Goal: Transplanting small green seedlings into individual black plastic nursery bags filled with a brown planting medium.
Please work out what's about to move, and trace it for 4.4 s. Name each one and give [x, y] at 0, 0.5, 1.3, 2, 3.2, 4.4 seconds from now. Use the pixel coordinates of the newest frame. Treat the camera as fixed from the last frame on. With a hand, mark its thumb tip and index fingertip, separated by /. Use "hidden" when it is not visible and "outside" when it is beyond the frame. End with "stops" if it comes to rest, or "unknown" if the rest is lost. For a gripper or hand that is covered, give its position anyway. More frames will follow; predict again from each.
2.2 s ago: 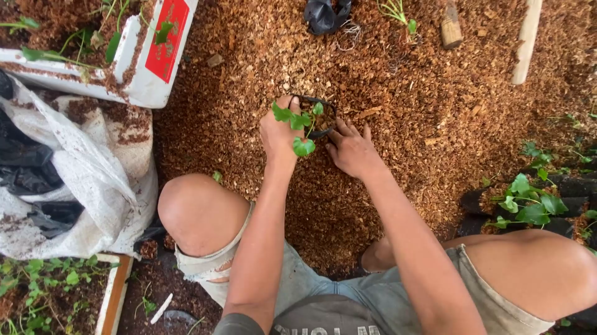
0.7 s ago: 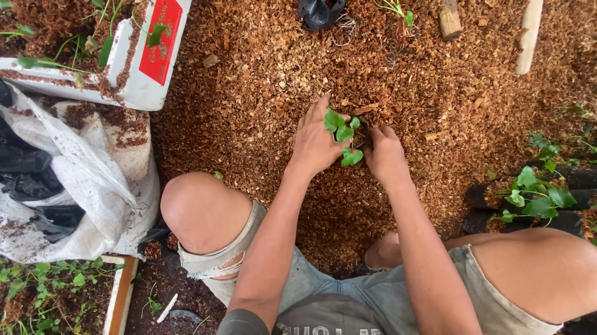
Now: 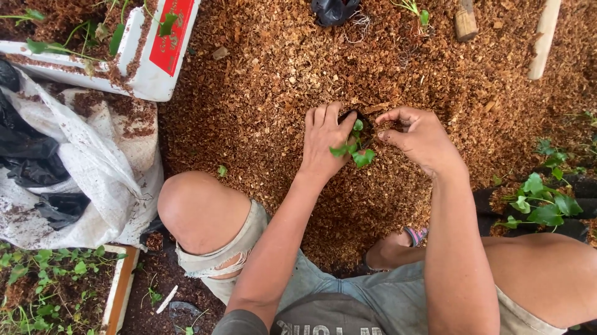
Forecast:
left hand: [353, 134]/[353, 117] [352, 144]/[354, 139] [353, 136]/[349, 138] [348, 127]/[341, 124] stops
right hand: [382, 141]/[380, 127] [378, 131]/[371, 113] [360, 118]/[350, 113] [372, 156]/[378, 131] [374, 128]/[367, 119] [359, 165]/[370, 139]

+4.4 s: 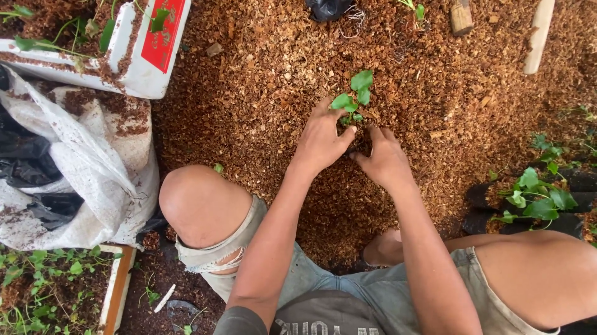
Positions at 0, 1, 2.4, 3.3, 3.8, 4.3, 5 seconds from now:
left hand: [349, 131]/[345, 115] [350, 138]/[351, 138] [343, 130]/[335, 133] [343, 134]/[342, 132] [339, 144]/[328, 119] [334, 135]/[341, 126] [349, 141]/[346, 137]
right hand: [360, 158]/[371, 132] [361, 114]/[352, 112] [378, 149]/[375, 142] [358, 142]/[352, 129] [369, 149]/[367, 113] [363, 155]/[377, 131] [374, 131]/[373, 126]

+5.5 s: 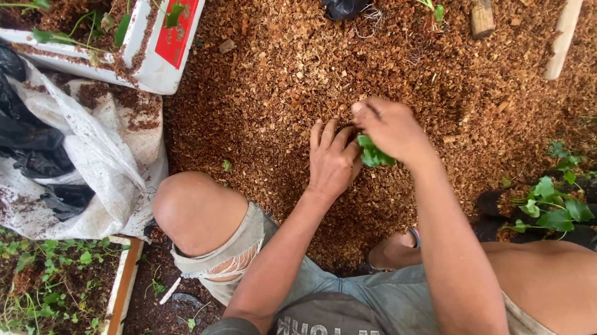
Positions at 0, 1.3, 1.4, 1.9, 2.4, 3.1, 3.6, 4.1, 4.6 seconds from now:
black nursery bag with green seedling: [361, 143] [353, 141] [354, 140] [354, 140] [354, 142] [349, 139] [356, 135] [355, 139] [358, 134]
left hand: [361, 147]/[360, 140] [353, 143]/[354, 138] [354, 143]/[355, 138] [344, 146]/[349, 122] [344, 152]/[332, 126] [356, 136]/[345, 117] [358, 141]/[345, 118] [357, 145]/[351, 121] [345, 139]/[341, 115]
right hand: [360, 111]/[356, 114] [377, 138]/[367, 127] [371, 147]/[360, 136] [376, 134]/[367, 120] [394, 129]/[385, 118] [388, 142]/[385, 132] [370, 150]/[366, 139] [376, 141]/[367, 125] [373, 152]/[383, 129]

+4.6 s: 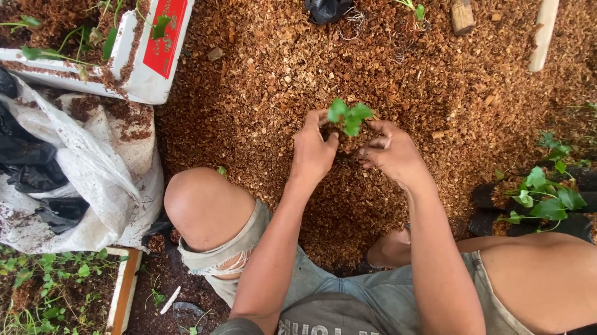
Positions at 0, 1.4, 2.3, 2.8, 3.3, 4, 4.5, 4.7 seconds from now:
black nursery bag with green seedling: [347, 133] [347, 136] [350, 134] [359, 136] [354, 138] [360, 134] [358, 135] [362, 138]
left hand: [334, 139]/[329, 115] [348, 144]/[341, 122] [335, 143]/[330, 115] [346, 146]/[351, 130] [350, 149]/[353, 139] [342, 142]/[347, 125] [339, 146]/[344, 130] [340, 144]/[351, 120]
right hand: [362, 150]/[371, 127] [360, 144]/[355, 135] [360, 160]/[364, 127] [373, 154]/[373, 144] [367, 131]/[354, 121] [365, 144]/[360, 138] [368, 149]/[361, 138] [380, 144]/[377, 126]

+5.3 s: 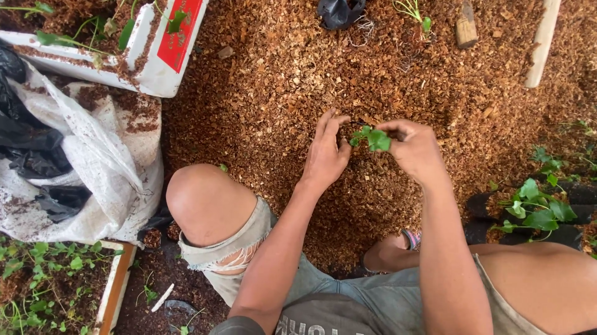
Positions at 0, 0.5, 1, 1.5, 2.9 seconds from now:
black nursery bag with green seedling: [367, 141] [360, 141] [360, 141] [359, 138] outside
left hand: [345, 143]/[350, 117] [346, 140]/[350, 132] [349, 150]/[358, 130] [345, 146]/[354, 124] [357, 128]/[368, 126]
right hand: [378, 142]/[377, 129] [370, 154]/[370, 146] [369, 153]/[368, 146] [370, 145]/[365, 141] outside

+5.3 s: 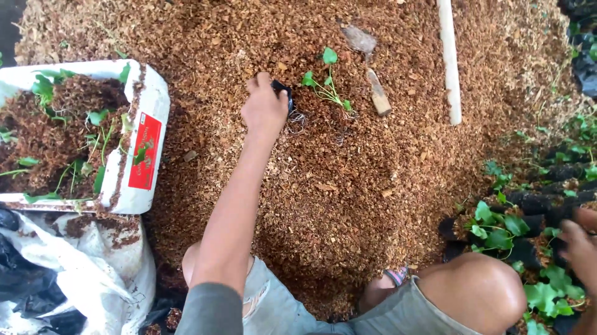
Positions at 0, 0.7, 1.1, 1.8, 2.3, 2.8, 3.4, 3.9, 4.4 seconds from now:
black plastic nursery bag: [282, 96] [313, 191] [312, 205] [311, 205] [311, 211] [314, 209] [309, 209] [313, 210] [318, 213]
left hand: [281, 94]/[268, 80] [297, 182]/[301, 172] [299, 202]/[300, 185] [297, 207]/[303, 190] [304, 206]/[301, 190] [306, 210]/[307, 204] [305, 214]/[308, 195] [305, 208]/[309, 196] [301, 200]/[304, 194]
right hand: [559, 215]/[569, 205] [325, 184]/[332, 171] [326, 206]/[322, 194] [322, 222]/[320, 220] [360, 198]/[368, 186] [354, 209]/[349, 200] [321, 218]/[308, 208] [325, 199]/[314, 191] [346, 103]/[349, 100]

